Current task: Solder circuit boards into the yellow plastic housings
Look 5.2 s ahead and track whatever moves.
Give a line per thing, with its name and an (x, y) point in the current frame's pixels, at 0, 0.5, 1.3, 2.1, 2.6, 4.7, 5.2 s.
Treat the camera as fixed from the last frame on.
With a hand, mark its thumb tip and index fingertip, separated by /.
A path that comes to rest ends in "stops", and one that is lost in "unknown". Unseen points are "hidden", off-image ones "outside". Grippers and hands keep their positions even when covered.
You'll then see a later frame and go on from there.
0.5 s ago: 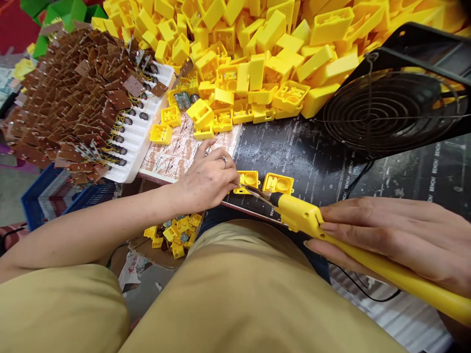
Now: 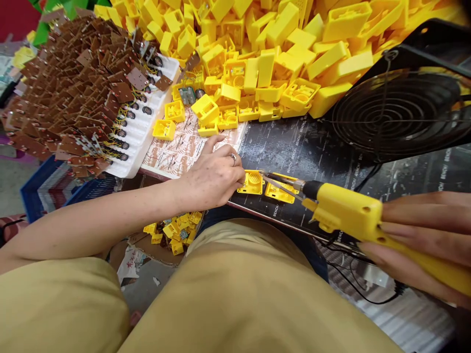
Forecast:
yellow soldering gun: hidden (367, 209) (295, 176) (301, 174) (305, 172) (352, 251) (368, 252)
yellow plastic housing: (251, 182) (239, 181) (239, 181) (239, 181) (239, 181) hidden hidden
yellow plastic housing: (281, 187) (281, 187) (263, 185) (268, 182) (270, 182) (264, 187) (264, 186)
yellow housing with circuit board: hidden (227, 178) (203, 172) (203, 172) (203, 172) hidden hidden
small brown and green circuit board: (193, 62) (193, 62) (184, 66) (157, 26) (213, 101) (236, 196) (237, 196)
left hand: (240, 179)/(234, 185) (246, 188)/(252, 166) (187, 78)/(181, 74) (165, 28)/(158, 32) (228, 107)/(227, 109) (253, 172)/(252, 176) (254, 172)/(251, 176)

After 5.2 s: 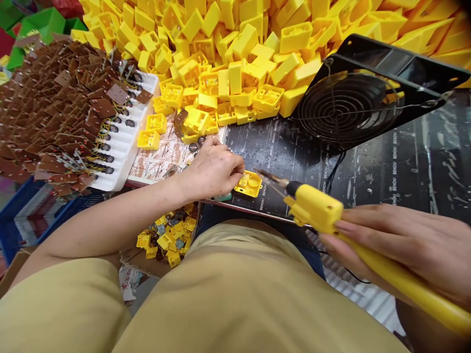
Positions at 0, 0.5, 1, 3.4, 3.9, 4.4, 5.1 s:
yellow soldering gun: (337, 227) (339, 222) hidden hidden hidden hidden (290, 168)
yellow plastic housing: (249, 183) (250, 183) (248, 183) (223, 180) hidden hidden hidden
small brown and green circuit board: (224, 195) (225, 195) hidden (158, 167) hidden hidden hidden
yellow plastic housing: hidden hidden hidden hidden hidden (215, 132) (258, 180)
left hand: (238, 171)/(237, 176) (238, 171)/(235, 175) (238, 183)/(238, 188) (212, 188)/(220, 169) (200, 139)/(187, 117) (209, 124)/(222, 115) (214, 160)/(209, 167)
right hand: (318, 232)/(325, 231) (325, 231)/(333, 224) unknown

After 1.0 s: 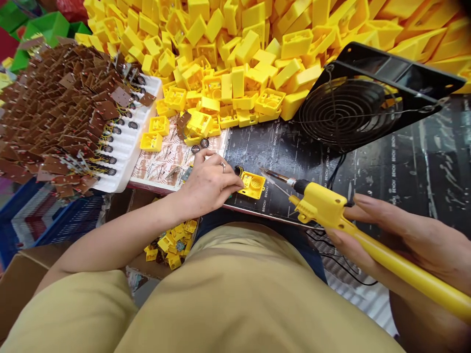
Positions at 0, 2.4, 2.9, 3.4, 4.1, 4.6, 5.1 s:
yellow plastic housing: (252, 185) (226, 183) hidden hidden hidden hidden hidden
yellow plastic housing: hidden hidden hidden (220, 135) (261, 182) (263, 184) (257, 185)
yellow plastic housing: hidden hidden hidden hidden (218, 174) (228, 175) (235, 182)
left hand: (241, 185)/(241, 191) (216, 190)/(224, 172) (204, 141)/(191, 120) (215, 128)/(226, 119) (217, 163)/(212, 169) (227, 189)/(236, 168) (211, 125)/(202, 130)

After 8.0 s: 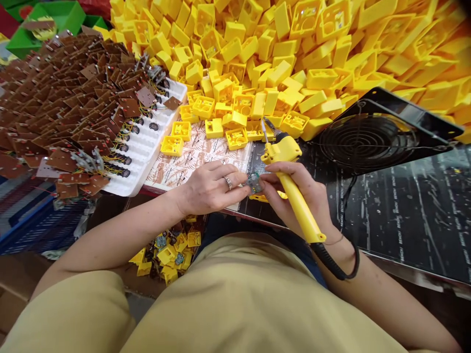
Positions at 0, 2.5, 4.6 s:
yellow soldering gun: (287, 176) (364, 232) (393, 208)
left hand: (245, 190)/(246, 189) (251, 189)/(250, 194) (258, 174)/(257, 174)
right hand: (263, 186)/(267, 172) (359, 244)/(369, 228) (358, 234)/(373, 189)

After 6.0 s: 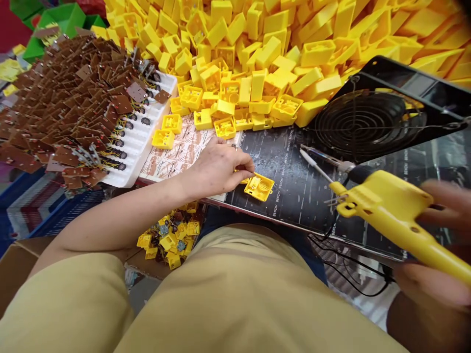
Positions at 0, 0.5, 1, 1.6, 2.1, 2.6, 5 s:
yellow soldering gun: hidden (335, 235) (352, 234) (353, 225) (339, 242) (329, 240) hidden
yellow plastic housing: (259, 186) (261, 187) (261, 187) (261, 186) (262, 188) (261, 189) (230, 194)
left hand: (249, 172)/(248, 175) (250, 175)/(248, 176) (247, 174)/(247, 178) (251, 174)/(249, 176) (247, 183)/(244, 186) (247, 184)/(243, 188) (223, 206)/(231, 192)

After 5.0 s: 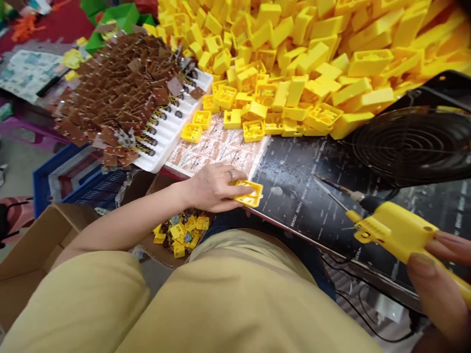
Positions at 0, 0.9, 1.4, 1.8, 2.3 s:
yellow soldering gun: hidden hidden (332, 180) (324, 185) (310, 183)
yellow plastic housing: (191, 133) (252, 178) (262, 179) (270, 186) (249, 159)
yellow plastic housing: (202, 120) (202, 120) (298, 184) (295, 190) (266, 183)
left hand: (239, 205)/(249, 193) (260, 193)/(273, 161) (243, 187)/(264, 200) (266, 196)/(276, 173) (243, 168)/(249, 161)

